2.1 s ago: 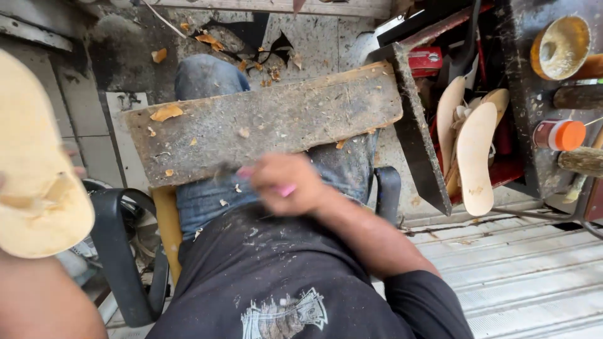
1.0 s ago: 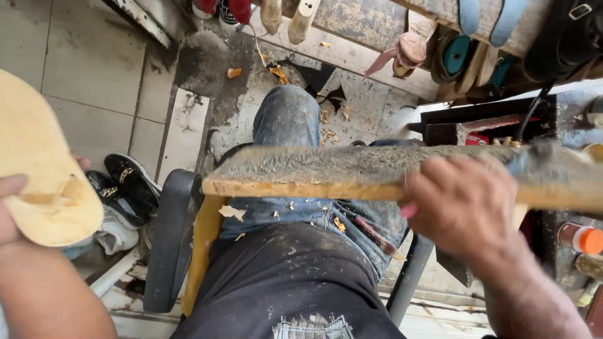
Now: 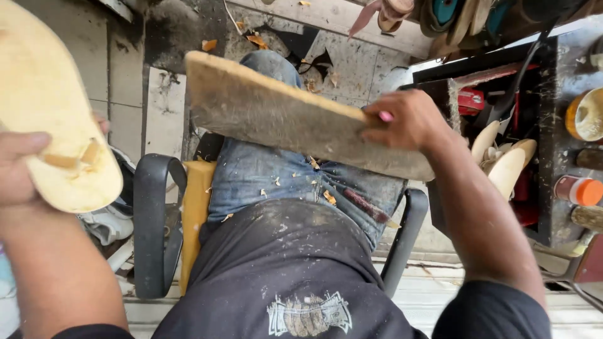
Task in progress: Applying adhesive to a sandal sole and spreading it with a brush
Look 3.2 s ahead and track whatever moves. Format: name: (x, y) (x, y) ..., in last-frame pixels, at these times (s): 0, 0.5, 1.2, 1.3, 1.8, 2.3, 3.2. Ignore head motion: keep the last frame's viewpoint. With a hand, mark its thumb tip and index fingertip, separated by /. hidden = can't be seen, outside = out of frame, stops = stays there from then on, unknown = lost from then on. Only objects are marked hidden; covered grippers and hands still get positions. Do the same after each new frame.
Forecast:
pink-handled brush: (386, 116) (420, 127) (469, 155) (530, 111) (392, 187) (419, 130) (392, 161)
worn wooden board: (311, 118) (318, 96) stops
tan sandal with white flower strap: (52, 113) (97, 103) (340, 156) (345, 159) (332, 160) (320, 165) (324, 162)
left hand: (44, 142)/(77, 103) (86, 130)/(127, 112) (315, 181)/(360, 132) (316, 181)/(362, 135) (321, 167)/(351, 144) (309, 172)/(329, 149) (318, 141)/(337, 146)
right hand: (363, 133)/(371, 126) (448, 144)/(415, 133) (539, 154)/(539, 172) (508, 118)/(518, 152) (414, 181)/(416, 187) (412, 118)/(409, 128) (379, 166)/(380, 177)

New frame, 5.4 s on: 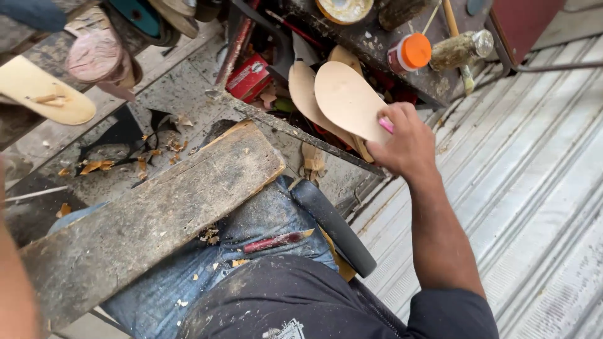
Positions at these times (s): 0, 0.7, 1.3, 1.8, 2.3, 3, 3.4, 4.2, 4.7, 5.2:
pink-handled brush: (386, 124) (268, 199) (268, 192) (267, 185) (241, 167) (250, 146) (238, 193) (206, 213) (255, 182) (302, 199)
pale beige sole: (353, 102) (206, 217) (224, 206) (216, 192) (216, 190) (213, 190) (203, 182) (198, 189) (200, 183) (178, 232)
left hand: (54, 133)/(15, 107) (205, 241)/(175, 208) (205, 221)/(195, 213) (192, 199)/(190, 195) (189, 197)/(188, 204) (179, 197)/(185, 206) (184, 250)/(164, 241) (179, 252)/(164, 251) (178, 247)/(166, 249) (109, 280)/(57, 263)
right hand: (370, 142)/(382, 119) (270, 195)/(258, 197) (261, 188)/(260, 197) (261, 178)/(256, 188) (227, 158)/(225, 167) (235, 139)/(235, 146) (227, 186)/(224, 198) (194, 200)/(200, 211) (242, 174)/(248, 182) (299, 191)/(298, 202)

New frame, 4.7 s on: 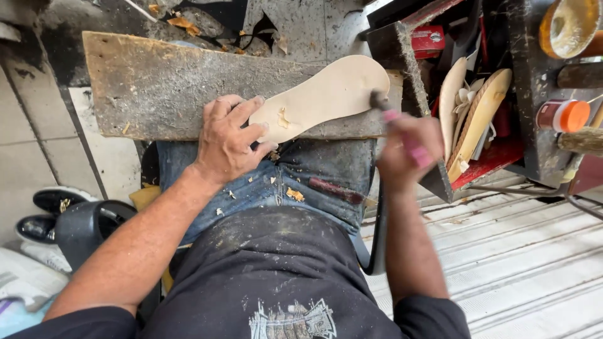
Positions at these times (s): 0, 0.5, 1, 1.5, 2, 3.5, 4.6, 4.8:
pink-handled brush: (399, 128) (443, 166) (394, 175) (397, 152) (368, 140) (420, 138) (373, 161) (451, 149)
pale beige sole: (318, 100) (330, 126) (305, 124) (310, 135) stops
left hand: (272, 139)/(263, 133) (272, 114)/(271, 61) (306, 167)/(307, 136) (299, 155)/(318, 146) (302, 155)/(319, 145) (301, 166)/(318, 142) (295, 162)/(289, 150) (294, 164)/(291, 139)
right hand: (395, 113)/(391, 123) (439, 159)/(446, 166) (381, 165)/(388, 174) (391, 134)/(387, 147) (351, 132)/(353, 137) (414, 128)/(411, 136) (359, 151)/(354, 165) (440, 129)/(437, 141)

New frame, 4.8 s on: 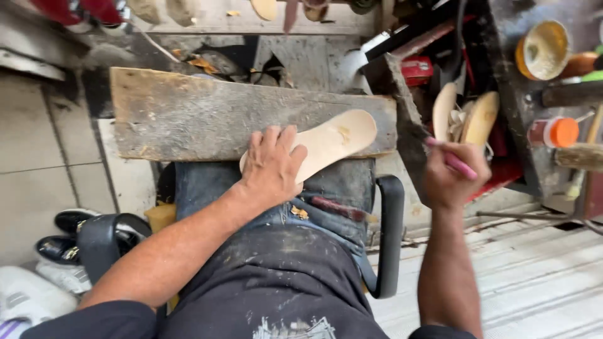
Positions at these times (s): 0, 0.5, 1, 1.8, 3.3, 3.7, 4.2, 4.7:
pink-handled brush: (443, 153) (448, 199) (488, 165) (424, 229) (378, 166) (322, 207) (318, 225) (362, 207)
pale beige sole: (311, 148) outside outside hidden hidden hidden hidden hidden
tan sandal with white strap: (479, 122) (479, 122) (490, 127) (360, 176) (288, 191) (288, 188) (292, 187) (289, 194)
left hand: (296, 174)/(292, 150) (220, 9)/outside (246, 20)/outside (298, 136)/(357, 154) (253, 206)/(287, 179) (257, 200)/(283, 181) (265, 189)/(286, 183) (268, 197)/(291, 195)
right hand: (431, 136)/(429, 147) (440, 189)/(447, 196) (467, 163)/(479, 158) (395, 210)/(393, 207) (361, 174)/(355, 186) (325, 206)/(324, 208) (318, 234)/(323, 239) (332, 242)/(336, 252)

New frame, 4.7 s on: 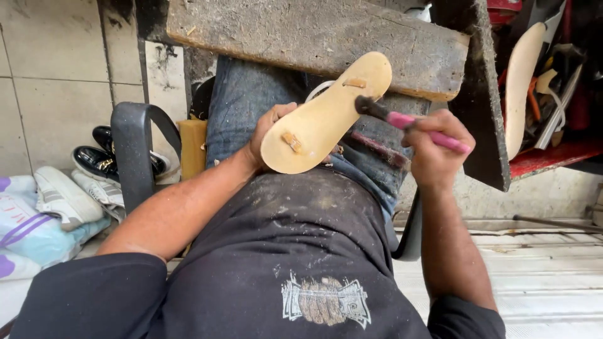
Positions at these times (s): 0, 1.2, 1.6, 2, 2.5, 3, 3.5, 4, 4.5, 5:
pink-handled brush: (411, 124) (447, 155) (399, 193) (395, 146) (383, 122) (416, 76) (400, 125) (394, 112) (422, 64) (444, 46)
tan sandal with white strap: (326, 113) (379, 12) (382, 25) (372, 61) (333, 98) (329, 101) (327, 103) (327, 99) (329, 102) (328, 105)
left hand: (303, 108)/(328, 113) (322, 25)/(387, 28) (333, 47)/(382, 42) (345, 83)/(360, 84) (312, 98)/(342, 93) (304, 107)/(333, 83) (303, 102)/(333, 82) (301, 99)/(331, 85) (304, 105)/(333, 83) (303, 106)/(330, 84)
right hand: (366, 162)/(369, 173) (410, 170)/(429, 182) (422, 183)/(410, 191) (427, 113)/(442, 129) (391, 119)/(392, 125) (414, 74)/(419, 84) (410, 114)/(410, 124) (400, 107)/(407, 113) (405, 76)/(406, 83) (434, 43)/(438, 39)

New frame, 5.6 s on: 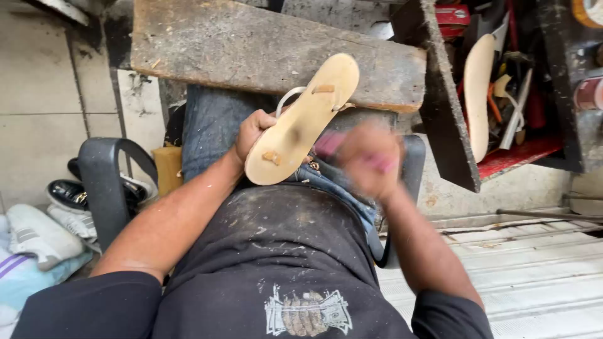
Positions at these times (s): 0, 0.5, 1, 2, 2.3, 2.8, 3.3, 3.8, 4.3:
pink-handled brush: (344, 149) (325, 186) (432, 145) (504, 124) (512, 113) (474, 133) (450, 134) (422, 77) (423, 95)
tan sandal with white strap: (301, 121) (324, 59) (282, 3) outside outside outside outside outside hidden
pale beige sole: (478, 96) (478, 96) (478, 96) (492, 80) (487, 86) (435, 71) (328, 59) (321, 73) (323, 73)
left hand: (276, 121)/(305, 105) (292, 81)/(336, 68) (254, 11)/outside outside outside (342, 103)/(332, 45) (343, 78)/(349, 23) (317, 107)/(325, 83) (319, 105)/(325, 83)
right hand: (347, 152)/(348, 162) (331, 203)/(336, 213) (420, 153)/(428, 154) (480, 122)/(492, 116) (481, 123)/(492, 117) (467, 132)/(461, 117) (459, 131)/(441, 131) (405, 82)/(396, 93) (406, 98)/(399, 110)

